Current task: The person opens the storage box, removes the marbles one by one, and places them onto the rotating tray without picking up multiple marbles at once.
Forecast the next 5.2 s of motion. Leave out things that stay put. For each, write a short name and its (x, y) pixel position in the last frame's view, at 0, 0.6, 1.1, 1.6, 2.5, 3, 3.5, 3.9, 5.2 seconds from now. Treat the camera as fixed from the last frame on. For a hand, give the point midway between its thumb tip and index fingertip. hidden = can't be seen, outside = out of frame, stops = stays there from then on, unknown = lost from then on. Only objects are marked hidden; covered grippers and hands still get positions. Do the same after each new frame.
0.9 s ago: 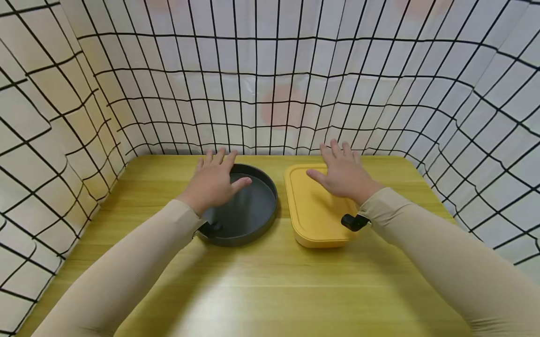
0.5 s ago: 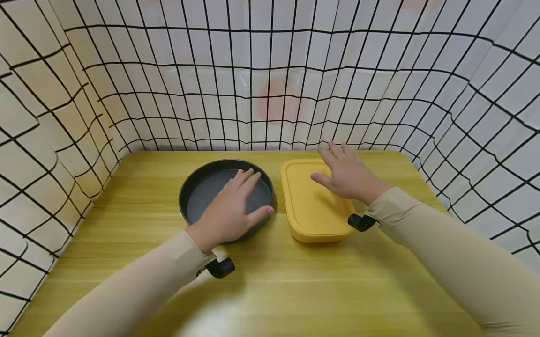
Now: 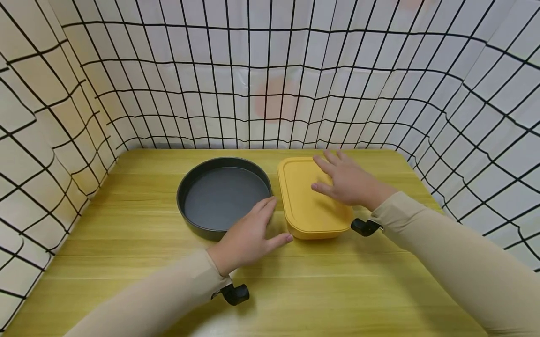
yellow storage box lid: (312, 195) (312, 195) (311, 193) (312, 193) (313, 192) (314, 189) (317, 183) (321, 178) (368, 187)
left hand: (295, 213) (299, 218) (303, 216) stops
right hand: (323, 170) (315, 193) (313, 213) (308, 220) (309, 221) (309, 214) (319, 209) (327, 200) (395, 185)

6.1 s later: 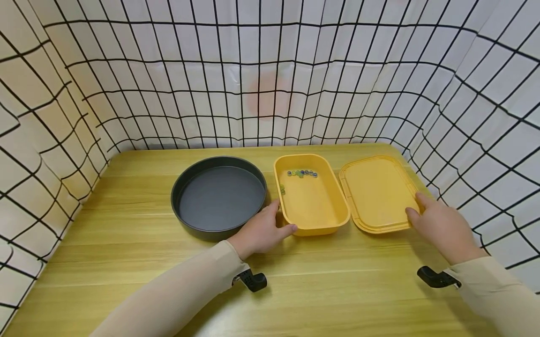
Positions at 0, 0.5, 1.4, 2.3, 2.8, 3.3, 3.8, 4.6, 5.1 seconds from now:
left hand: (300, 210) (301, 209) (283, 202) (186, 181) (195, 185) stops
right hand: (419, 199) (419, 208) (413, 200) (346, 156) (314, 159) (303, 169) (302, 182) (294, 192) (292, 194)

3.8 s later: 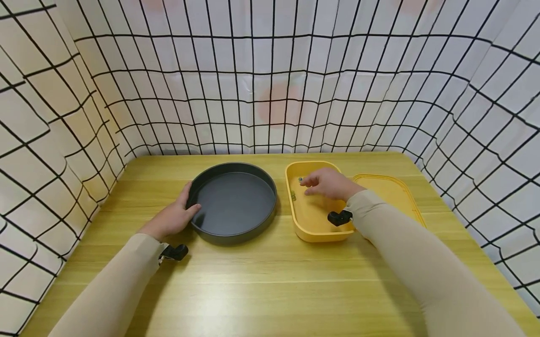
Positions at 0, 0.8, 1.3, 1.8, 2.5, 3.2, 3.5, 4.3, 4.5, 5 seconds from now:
clear dark glass marble: (293, 194) (294, 194) (293, 191) (293, 188) (264, 172) (232, 198) (232, 198) (232, 198) (232, 198) hidden
right hand: (312, 188) (304, 198) (302, 200) (302, 190) (274, 175) (244, 183) (255, 176) (301, 184) (301, 192) (302, 195)

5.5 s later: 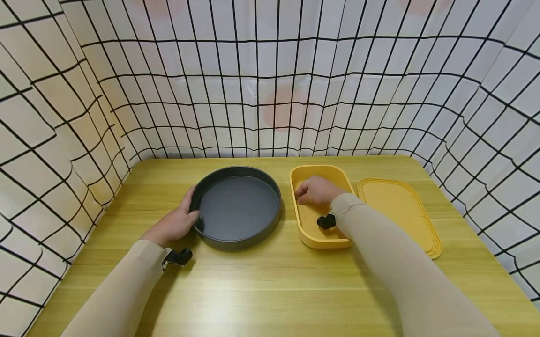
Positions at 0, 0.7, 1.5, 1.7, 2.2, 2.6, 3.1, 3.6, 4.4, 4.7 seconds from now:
green-yellow glass marble: (298, 201) (298, 201) (275, 174) (260, 177) (230, 189) (202, 224) stops
right hand: (306, 199) (306, 198) (285, 175) (269, 178) (240, 191) (237, 192) (276, 169) (312, 168) (315, 181) (315, 183)

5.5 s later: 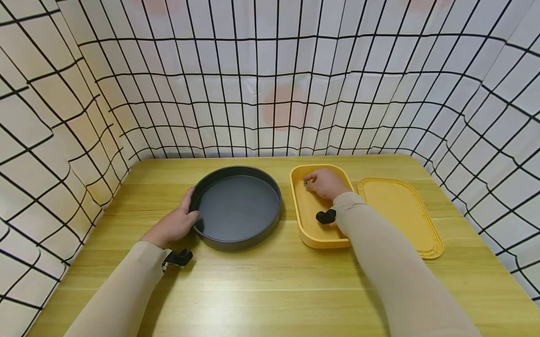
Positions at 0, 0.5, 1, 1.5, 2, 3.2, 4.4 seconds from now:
blue glass marble: (305, 183) (305, 183) (306, 183) (306, 184) (309, 177) (251, 180) (230, 214)
right hand: (314, 184) (314, 184) (314, 185) (314, 184) (315, 176) (261, 179) (282, 169)

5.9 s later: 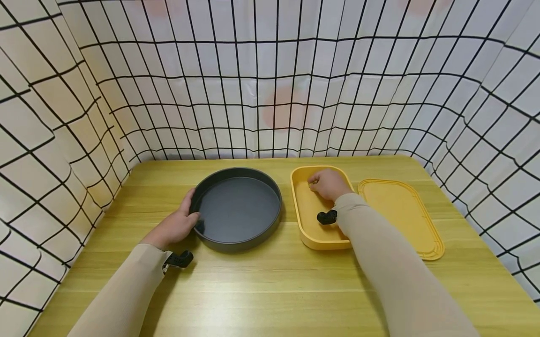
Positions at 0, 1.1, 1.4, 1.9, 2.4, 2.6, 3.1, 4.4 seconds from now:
pale yellow glass marble: (310, 184) (310, 184) (311, 183) (311, 178) (305, 170) (295, 167) (263, 171) (234, 190)
right hand: (318, 184) (318, 185) (318, 184) (318, 179) (313, 169) (303, 167) (271, 170) (245, 184)

